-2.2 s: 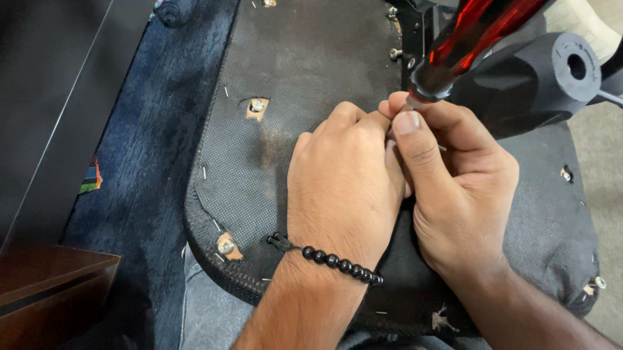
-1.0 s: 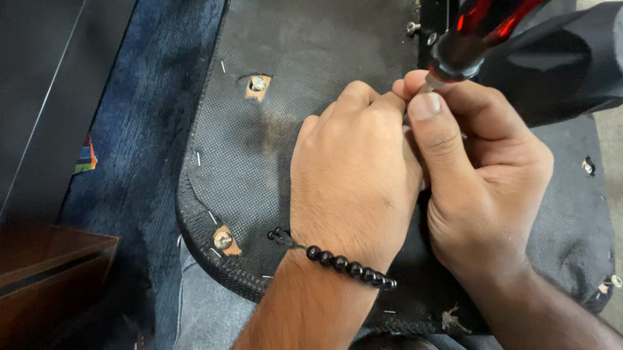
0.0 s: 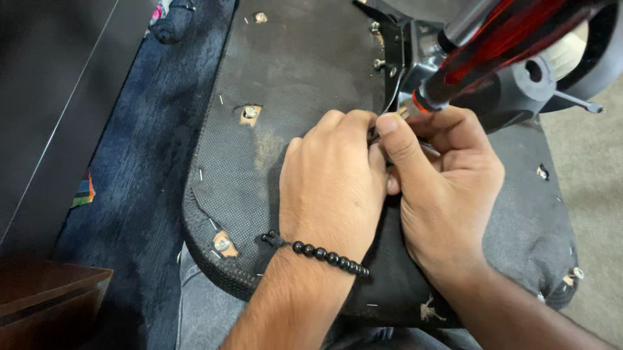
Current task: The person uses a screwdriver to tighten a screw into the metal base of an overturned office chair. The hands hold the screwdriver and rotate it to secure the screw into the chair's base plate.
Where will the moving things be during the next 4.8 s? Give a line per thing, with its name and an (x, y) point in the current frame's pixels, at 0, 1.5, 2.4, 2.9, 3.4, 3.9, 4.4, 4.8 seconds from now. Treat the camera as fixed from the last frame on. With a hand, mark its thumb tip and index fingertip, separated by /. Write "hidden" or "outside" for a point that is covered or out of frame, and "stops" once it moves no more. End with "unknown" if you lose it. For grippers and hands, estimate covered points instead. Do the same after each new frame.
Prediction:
red and black screwdriver: (467, 70) (452, 56) (467, 76) (434, 45) (478, 67) (499, 87) (478, 73) (462, 52)
left hand: (382, 138)/(373, 128) (378, 134)/(359, 95) (385, 134)/(373, 118) (386, 131)/(394, 111) (386, 138)/(374, 148) (386, 144)/(370, 146) (387, 138)/(362, 140) (387, 137)/(372, 139)
right hand: (393, 125)/(405, 115) (385, 127)/(394, 115) (383, 132)/(386, 123) (393, 129)/(386, 101) (395, 125)/(400, 124) (400, 124)/(400, 118) (392, 130)/(403, 126) (399, 124)/(386, 108)

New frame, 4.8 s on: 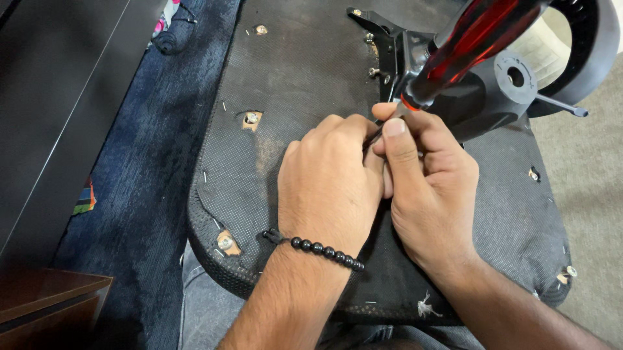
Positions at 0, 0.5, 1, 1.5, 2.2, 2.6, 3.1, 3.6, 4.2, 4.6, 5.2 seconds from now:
red and black screwdriver: (450, 62) (466, 78) (454, 61) (470, 73) (455, 49) (466, 60) (459, 88) (446, 69) (375, 86) (407, 81) (448, 60)
left hand: (382, 141)/(369, 143) (380, 145)/(368, 146) (385, 140)/(371, 142) (379, 146)/(366, 147) (379, 144)/(369, 147) (375, 145)/(369, 142) (379, 142)/(365, 147) (378, 140)/(368, 136) (369, 133)/(369, 138) (374, 134)/(366, 137) (380, 140)/(375, 133)
right hand: (393, 129)/(381, 114) (389, 131)/(400, 125) (396, 129)/(382, 109) (391, 130)/(404, 127) (393, 126)/(399, 124) (402, 122)/(389, 112) (388, 126)/(397, 115) (397, 125)/(385, 118) (379, 138)/(381, 112) (375, 141)/(365, 122) (397, 118)/(382, 110)

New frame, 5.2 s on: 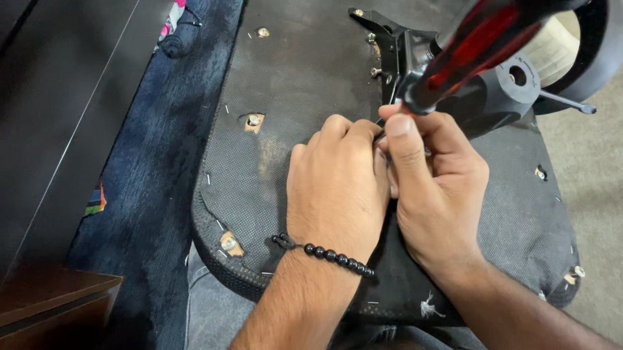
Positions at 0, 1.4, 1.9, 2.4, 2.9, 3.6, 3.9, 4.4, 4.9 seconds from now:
red and black screwdriver: (452, 66) (454, 56) (465, 61) (469, 60) (468, 60) (471, 62) (470, 67) (485, 83) (441, 58)
left hand: (382, 147)/(377, 139) (389, 137)/(381, 129) (390, 137)/(378, 140) (391, 137)/(376, 141) (390, 139)/(376, 143) (391, 139)/(375, 146) (390, 142)/(374, 147) (389, 141)/(371, 139) (383, 142)/(384, 121)
right hand: (400, 126)/(384, 117) (400, 124)/(389, 106) (399, 127)/(388, 110) (401, 126)/(388, 110) (401, 126)/(386, 109) (402, 127)/(387, 112) (399, 129)/(385, 114) (400, 126)/(382, 121) (389, 128)/(387, 121)

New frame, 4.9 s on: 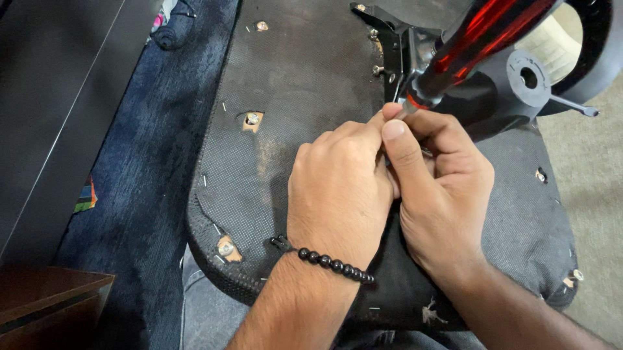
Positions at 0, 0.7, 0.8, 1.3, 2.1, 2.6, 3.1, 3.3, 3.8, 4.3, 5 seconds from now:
red and black screwdriver: (454, 58) (466, 68) (465, 66) (473, 61) (473, 91) (484, 79) (500, 106) (504, 106) (475, 73) (471, 57) (480, 89)
left hand: (390, 144)/(391, 122) (395, 141)/(396, 127) (392, 142)/(396, 132) (396, 141)/(389, 137) (387, 144)/(387, 134) (391, 148)/(393, 138) (390, 154)/(382, 154) (386, 152)/(375, 156) (388, 143)/(371, 146) (389, 139)/(375, 146) (390, 141)/(369, 146)
right hand: (398, 130)/(394, 122) (396, 137)/(403, 132) (399, 137)/(410, 125) (405, 130)/(390, 118) (395, 134)/(405, 123) (398, 131)/(399, 117) (393, 131)/(398, 132) (392, 132)/(396, 132) (396, 128)/(392, 123) (398, 126)/(391, 101) (390, 140)/(402, 110)

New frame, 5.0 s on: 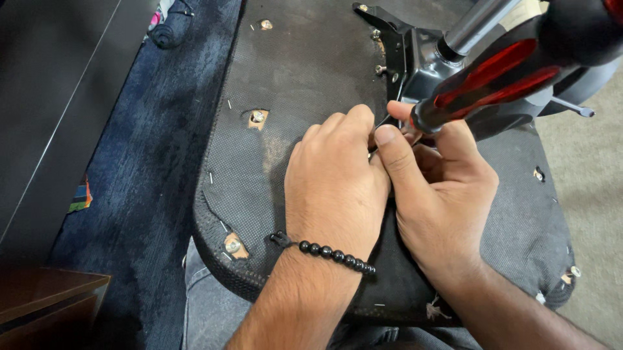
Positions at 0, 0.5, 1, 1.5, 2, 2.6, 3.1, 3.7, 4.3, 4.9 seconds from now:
red and black screwdriver: (473, 89) (463, 70) (474, 68) (470, 83) (488, 45) (496, 74) (478, 82) (452, 62) (418, 59) (472, 80)
left hand: (386, 141)/(366, 146) (394, 136)/(384, 137) (392, 136)/(376, 145) (394, 140)/(376, 135) (394, 141)/(381, 145) (392, 141)/(381, 148) (390, 139)/(368, 141) (394, 133)/(371, 134) (393, 129)/(369, 135) (397, 137)/(373, 135)
right hand: (386, 140)/(397, 111) (400, 135)/(391, 111) (402, 128)/(412, 131) (392, 134)/(393, 130) (402, 130)/(404, 115) (404, 131)/(401, 111) (397, 131)/(392, 128) (406, 128)/(417, 128) (396, 132)/(411, 119) (404, 133)/(411, 120)

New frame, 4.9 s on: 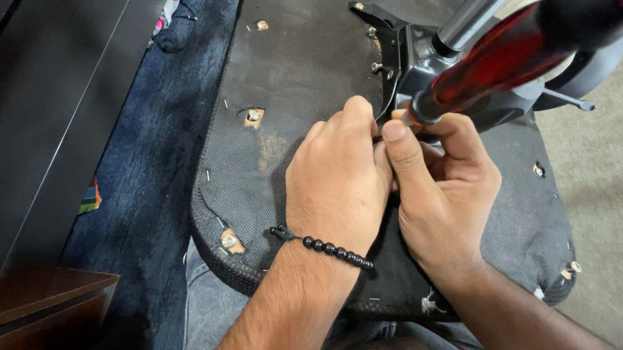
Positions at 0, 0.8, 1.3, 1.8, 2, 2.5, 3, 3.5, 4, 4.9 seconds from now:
red and black screwdriver: (465, 80) (481, 71) (481, 73) (481, 63) (483, 67) (486, 67) (480, 80) (474, 69) (462, 64) (434, 68)
left hand: (391, 138)/(367, 136) (396, 136)/(370, 137) (399, 138)/(367, 140) (401, 135)/(367, 144) (406, 132)/(370, 139) (399, 133)/(382, 131) (397, 137)/(366, 142) (396, 135)/(382, 136) (395, 134)/(380, 141) (386, 136)/(379, 143)
right hand: (397, 134)/(405, 121) (413, 125)/(398, 111) (410, 125)/(410, 117) (416, 122)/(406, 102) (413, 124)/(419, 113) (412, 128)/(411, 100) (404, 136)/(395, 113) (403, 129)/(393, 112) (404, 127)/(391, 112) (388, 136)/(382, 113)

